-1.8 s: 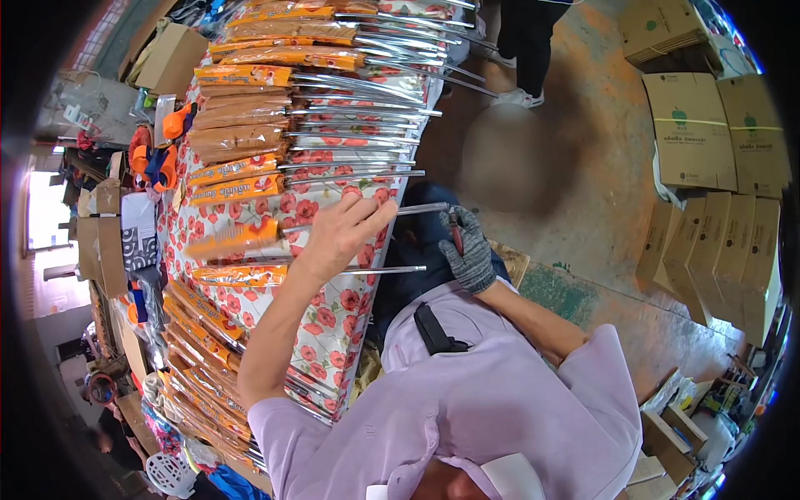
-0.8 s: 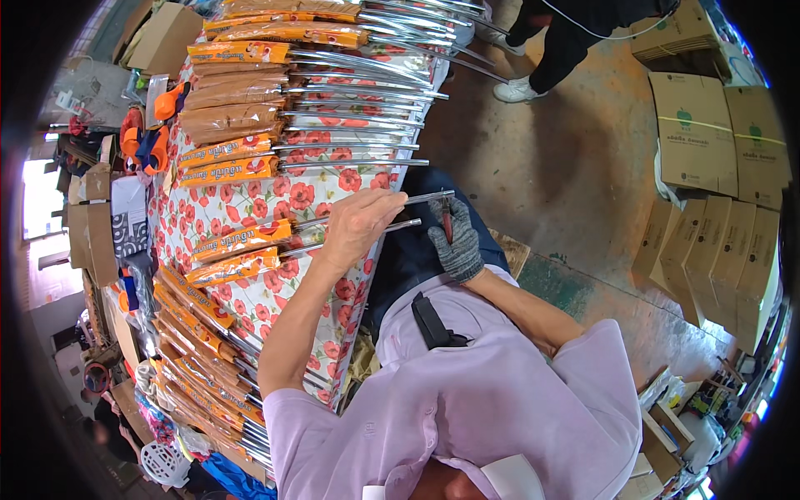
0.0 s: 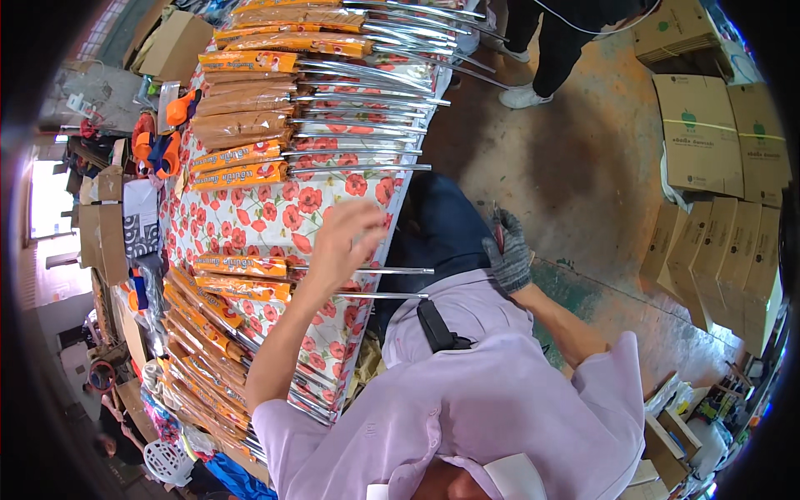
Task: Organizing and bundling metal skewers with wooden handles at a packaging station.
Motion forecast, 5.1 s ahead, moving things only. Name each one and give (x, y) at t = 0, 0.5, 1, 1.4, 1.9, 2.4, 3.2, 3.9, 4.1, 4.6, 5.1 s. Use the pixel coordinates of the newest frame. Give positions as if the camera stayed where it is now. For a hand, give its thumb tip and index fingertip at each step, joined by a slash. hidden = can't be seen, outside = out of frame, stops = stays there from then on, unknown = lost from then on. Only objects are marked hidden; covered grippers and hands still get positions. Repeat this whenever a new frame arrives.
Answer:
red-handled pliers: (499, 230) (456, 218) (451, 219) (452, 220) (452, 222) (489, 245) (447, 211) (448, 212) stops
orange-sleeved umbrella with metal shaft: (275, 172) (287, 214) (290, 222) (290, 224) (290, 225) (278, 251) stops
orange-sleeved umbrella with metal shaft: (271, 150) (271, 150) (271, 150) (271, 150) (271, 150) (271, 150) (284, 205) (284, 211) stops
left hand: (384, 234)/(383, 218) (392, 195)/(393, 184) (396, 203)/(394, 198) (403, 209)/(403, 198) (407, 208)/(404, 200) (384, 255)/(383, 243) (386, 189)/(386, 180) (389, 194)/(385, 192) (390, 196)/(387, 192) (398, 201)/(399, 189) (396, 200)/(395, 190)
right hand: (478, 244)/(486, 219) (443, 230)/(451, 204) (433, 229)/(446, 199) (433, 229)/(447, 199) (433, 232)/(439, 206) (473, 249)/(480, 227) (432, 217)/(439, 190) (428, 219)/(439, 191) (428, 223)/(436, 195) stops

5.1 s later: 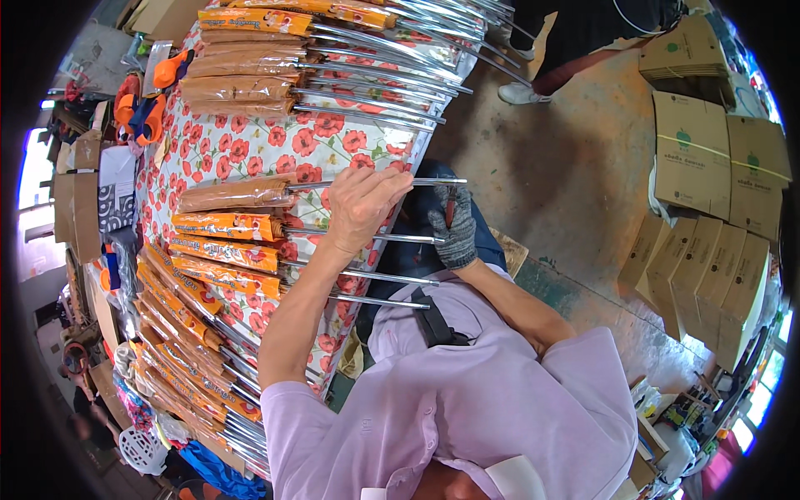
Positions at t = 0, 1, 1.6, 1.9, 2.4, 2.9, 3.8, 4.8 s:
red-handled pliers: (450, 209) (486, 223) (455, 199) (451, 200) (447, 199) (449, 201) (450, 203) (448, 186)
orange-sleeved umbrella with metal shaft: (280, 191) (272, 210) stops
orange-sleeved umbrella with metal shaft: (279, 109) (279, 109) (294, 162) (298, 169) (296, 170) (301, 172) (303, 175) (291, 177)
orange-sleeved umbrella with metal shaft: hidden hidden (286, 98) (286, 98) (286, 98) (286, 98) (286, 98) (290, 136)
left hand: (404, 187)/(407, 176) (384, 213)/(384, 203) (394, 162)/(396, 152) (394, 172)/(395, 162) (394, 172)/(393, 163) (406, 177)/(408, 166) (406, 179)/(409, 166) (396, 149)/(399, 138)
right hand: (427, 212)/(438, 187) (464, 233)/(470, 211) (439, 207)/(450, 181) (434, 205)/(448, 178) (428, 203)/(439, 175) (429, 204)/(447, 176) (430, 206)/(436, 186) (432, 196)/(447, 174)

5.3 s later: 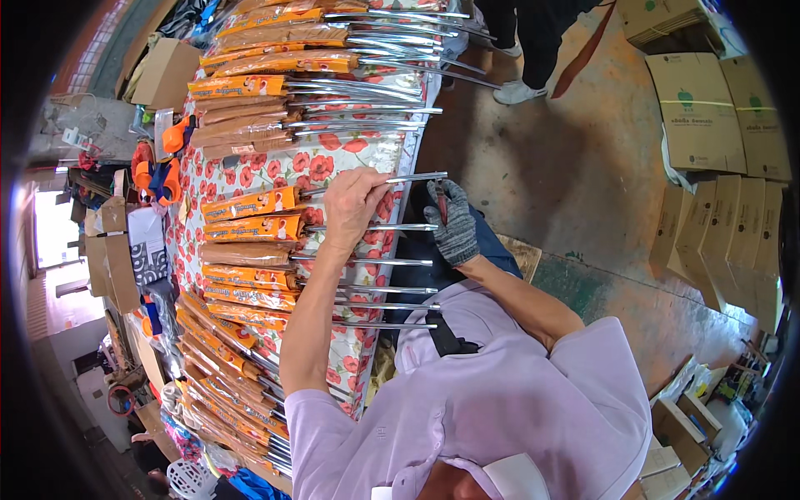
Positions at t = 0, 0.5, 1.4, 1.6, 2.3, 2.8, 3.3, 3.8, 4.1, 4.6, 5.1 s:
red-handled pliers: (442, 205) (441, 205) (443, 208) (440, 209) (439, 210) (440, 209) (476, 200) (446, 202) stops
orange-sleeved umbrella with metal shaft: (280, 144) (280, 144) (280, 144) (280, 144) (280, 144) (280, 144) (280, 144) (298, 181) stops
left hand: (386, 185)/(383, 177) (384, 188)/(380, 183) (392, 193)/(391, 183) (390, 193)/(389, 184) (391, 194)/(389, 186) (390, 194)/(388, 187) (363, 160)/(360, 144) (389, 178)/(390, 166) (392, 181)/(392, 171) stops
right hand: (426, 211)/(438, 185) (423, 210)/(438, 181) (425, 215)/(436, 186) (422, 214)/(434, 185) (419, 215)/(424, 190) (421, 221)/(429, 200) (466, 210)/(473, 190) (430, 209)/(439, 186) (427, 210)/(438, 185) (424, 205)/(437, 180) (425, 207)/(432, 191)

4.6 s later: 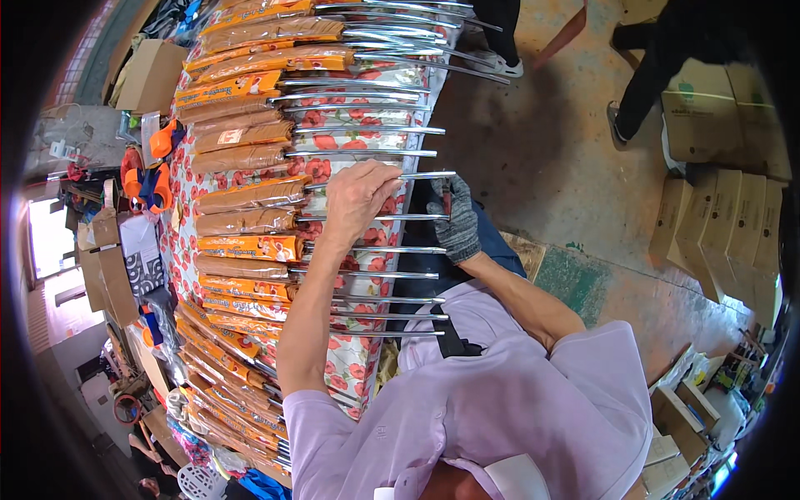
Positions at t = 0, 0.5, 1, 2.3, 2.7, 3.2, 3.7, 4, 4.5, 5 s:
red-handled pliers: (446, 201) (447, 201) (480, 215) (441, 196) (439, 198) (440, 198) (446, 212) (482, 203) (457, 201) (444, 195)
orange-sleeved umbrella with metal shaft: (295, 190) (296, 191) (305, 223) (301, 213) stops
orange-sleeved umbrella with metal shaft: (276, 154) (276, 154) (276, 154) (282, 169) (281, 167) (282, 167) (284, 174) (279, 228) (276, 286) (276, 286)
orange-sleeved umbrella with metal shaft: (281, 131) (281, 131) (281, 131) (281, 131) (281, 131) (281, 131) (281, 131) (281, 131) (281, 131) (297, 164)
left hand: (398, 184)/(397, 173) (398, 185)/(398, 174) (394, 244)/(392, 231) (374, 172)/(373, 161) (374, 173)/(372, 164) (375, 174)/(375, 164) (371, 185)/(370, 176) (368, 271)/(379, 266) (385, 217)/(383, 197) (404, 171)/(406, 162)
right hand: (427, 206)/(440, 179) (428, 207)/(434, 190) (464, 222)/(471, 200) (420, 201)/(438, 171) (417, 200)/(438, 169) (421, 200)/(437, 173) (435, 217)/(439, 194) (468, 215)/(477, 195) (446, 214)/(453, 190) (427, 202)/(438, 179)

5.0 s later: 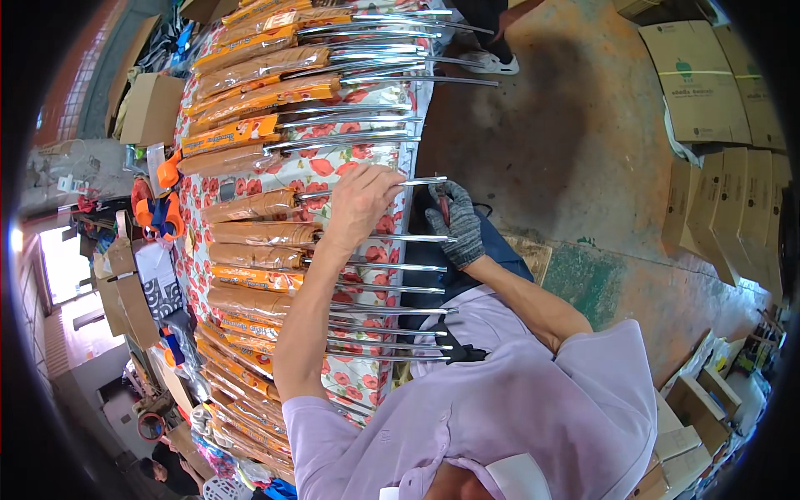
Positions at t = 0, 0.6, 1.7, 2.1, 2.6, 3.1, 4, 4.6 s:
red-handled pliers: (444, 206) (444, 204) (440, 202) (469, 219) (456, 203) (449, 203) (444, 200) (440, 199)
orange-sleeved umbrella with metal shaft: (286, 203) (285, 199) (279, 204) (291, 286) (283, 284) stops
orange-sleeved umbrella with metal shaft: hidden hidden hidden hidden (260, 164) (276, 173) stops
left hand: (399, 189)/(400, 180) (399, 186)/(397, 177) (395, 186)/(399, 174) (407, 302)/(431, 286) (371, 173)/(366, 153) (391, 177)/(388, 167) stops
right hand: (428, 215)/(437, 191) (424, 212)/(439, 183) (424, 212)/(433, 197) (459, 229)/(461, 203) (447, 215)/(450, 192) (432, 210)/(442, 190) (424, 206)/(441, 177) (423, 202)/(435, 176)

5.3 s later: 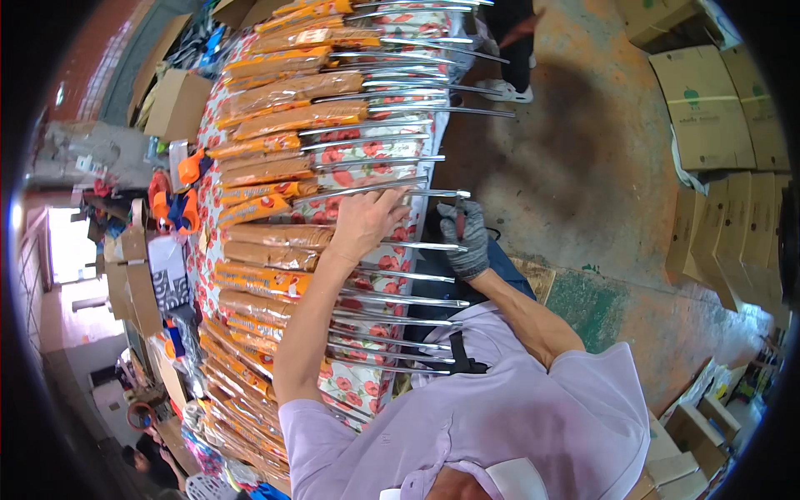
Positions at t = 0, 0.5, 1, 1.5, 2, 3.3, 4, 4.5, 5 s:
red-handled pliers: (460, 221) (510, 237) (512, 274) (514, 292) (495, 237) (470, 219) (468, 221) (479, 220) (406, 202)
orange-sleeved umbrella with metal shaft: (304, 189) (345, 196) (314, 238) (310, 277) (302, 283) (302, 283) (302, 283) hidden hidden
orange-sleeved umbrella with metal shaft: (279, 204) (279, 204) (279, 204) (279, 204) (296, 213) hidden (315, 204) (302, 232) (277, 285)
left hand: (401, 209)/(401, 194) (356, 240)/(352, 220) (331, 225)/(346, 198) (330, 316)/(332, 294) (371, 226)/(373, 208) unknown
right hand: (441, 223)/(443, 212) (485, 253)/(483, 239) (481, 285)/(479, 263) (501, 291)/(496, 271) (479, 243)/(483, 226) (453, 219)/(469, 191) (450, 222)/(463, 207) (463, 226)/(469, 206) (406, 219)/(413, 200)

